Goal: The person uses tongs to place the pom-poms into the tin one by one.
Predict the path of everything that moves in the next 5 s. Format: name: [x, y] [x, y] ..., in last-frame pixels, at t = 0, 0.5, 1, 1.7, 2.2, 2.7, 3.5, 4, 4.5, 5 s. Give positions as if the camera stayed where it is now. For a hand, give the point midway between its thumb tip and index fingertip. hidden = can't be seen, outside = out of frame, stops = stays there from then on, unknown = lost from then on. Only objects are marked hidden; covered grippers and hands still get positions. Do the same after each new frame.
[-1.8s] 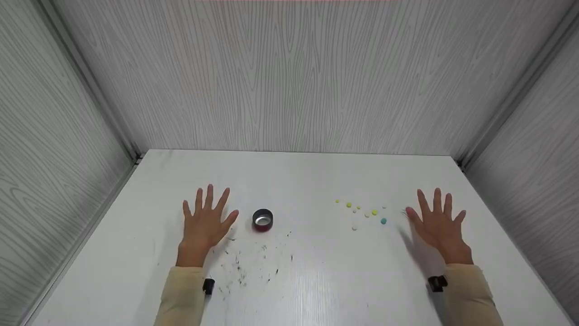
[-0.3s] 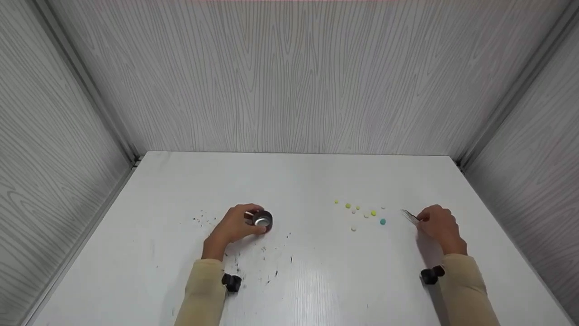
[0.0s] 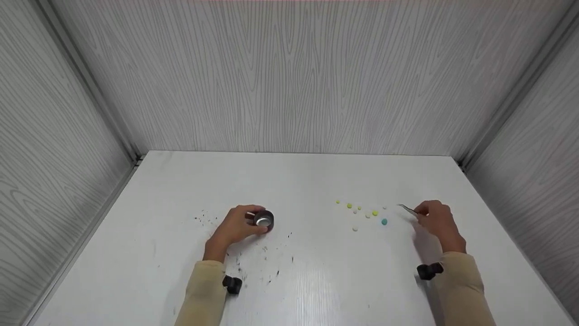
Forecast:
metal tweezers: [410, 210] [405, 208] [401, 209] [399, 210] [397, 208] [385, 205] [343, 208] [323, 211] [306, 214] [291, 216]
tiny white pom-pom: [385, 207] [385, 207] [385, 207] [384, 208] [381, 207] [369, 204] [327, 208] [307, 213] [290, 217] [275, 218]
right hand: [411, 211] [401, 205] [399, 205] [397, 207] [395, 205] [383, 202] [341, 204] [321, 207] [304, 210] [289, 211]

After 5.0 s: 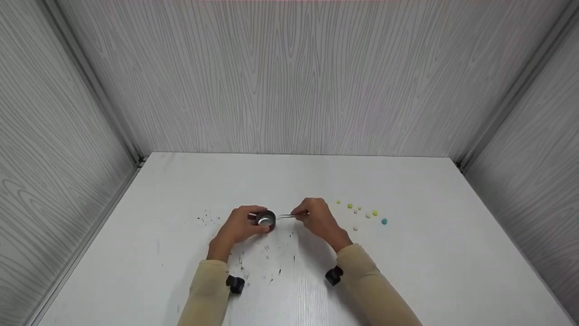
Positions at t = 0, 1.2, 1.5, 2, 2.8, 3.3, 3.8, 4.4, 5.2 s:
metal tweezers: [292, 216] [285, 213] [293, 210] [310, 209] [341, 207] [357, 207] [368, 208] [371, 211] [371, 211]
right hand: [291, 211] [283, 208] [291, 206] [307, 206] [337, 203] [355, 204] [364, 203] [368, 207] [368, 207]

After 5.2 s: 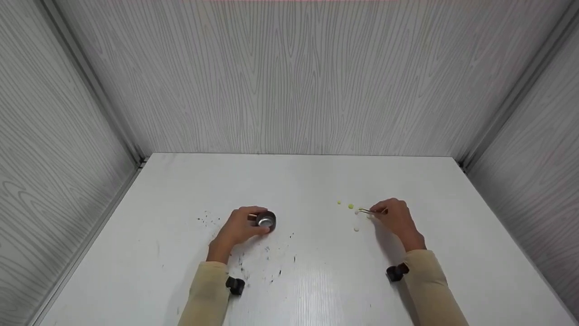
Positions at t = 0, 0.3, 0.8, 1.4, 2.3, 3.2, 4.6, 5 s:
metal tweezers: [372, 212] [372, 213] [371, 213] [371, 212] [366, 214] [366, 214] [318, 210] [295, 213]
small white pom-pom: [356, 212] [356, 212] [356, 212] [356, 212] [356, 212] [351, 216] [302, 215] [280, 218]
right hand: [369, 207] [369, 208] [369, 209] [368, 208] [366, 208] [365, 209] [316, 206] [295, 208]

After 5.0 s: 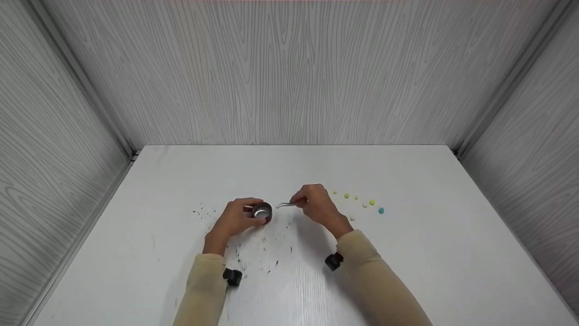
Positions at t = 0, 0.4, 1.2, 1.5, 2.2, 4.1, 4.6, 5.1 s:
metal tweezers: [291, 203] [281, 206] [299, 199] [319, 195] [352, 195] [362, 195] [355, 194] [338, 195]
yellow pom-pom: [346, 196] [346, 196] [346, 196] [346, 196] [346, 196] [345, 197] [338, 195] [320, 197]
right hand: [291, 198] [279, 200] [296, 195] [315, 192] [349, 192] [362, 190] [354, 190] [338, 191]

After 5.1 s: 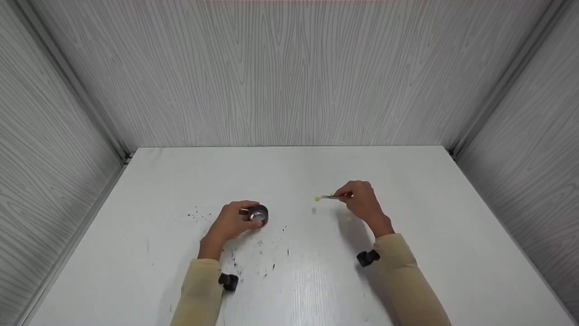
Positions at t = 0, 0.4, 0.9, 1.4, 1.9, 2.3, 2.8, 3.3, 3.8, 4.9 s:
metal tweezers: [335, 197] [320, 196] [299, 201] [285, 206] [281, 208] [288, 205] [312, 202] [337, 203] [355, 206] [363, 213]
yellow pom-pom: [317, 198] [302, 199] [281, 206] [266, 212] [264, 213] [251, 217] stops
right hand: [334, 192] [318, 192] [297, 196] [283, 201] [280, 203] [286, 201] [308, 198] [332, 199] [350, 203] [358, 208]

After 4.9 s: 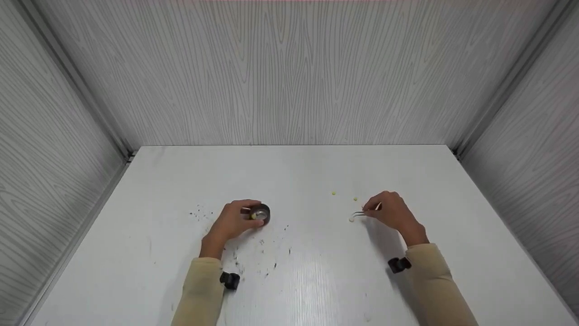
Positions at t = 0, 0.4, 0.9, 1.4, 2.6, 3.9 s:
metal tweezers: [365, 213] [367, 213] [365, 213] [360, 210] [324, 203] [289, 205]
larger white pom-pom: [351, 219] [351, 219] [350, 219] [346, 215] [309, 209] [275, 212]
right hand: [361, 208] [362, 209] [361, 207] [356, 205] [319, 198] [286, 199]

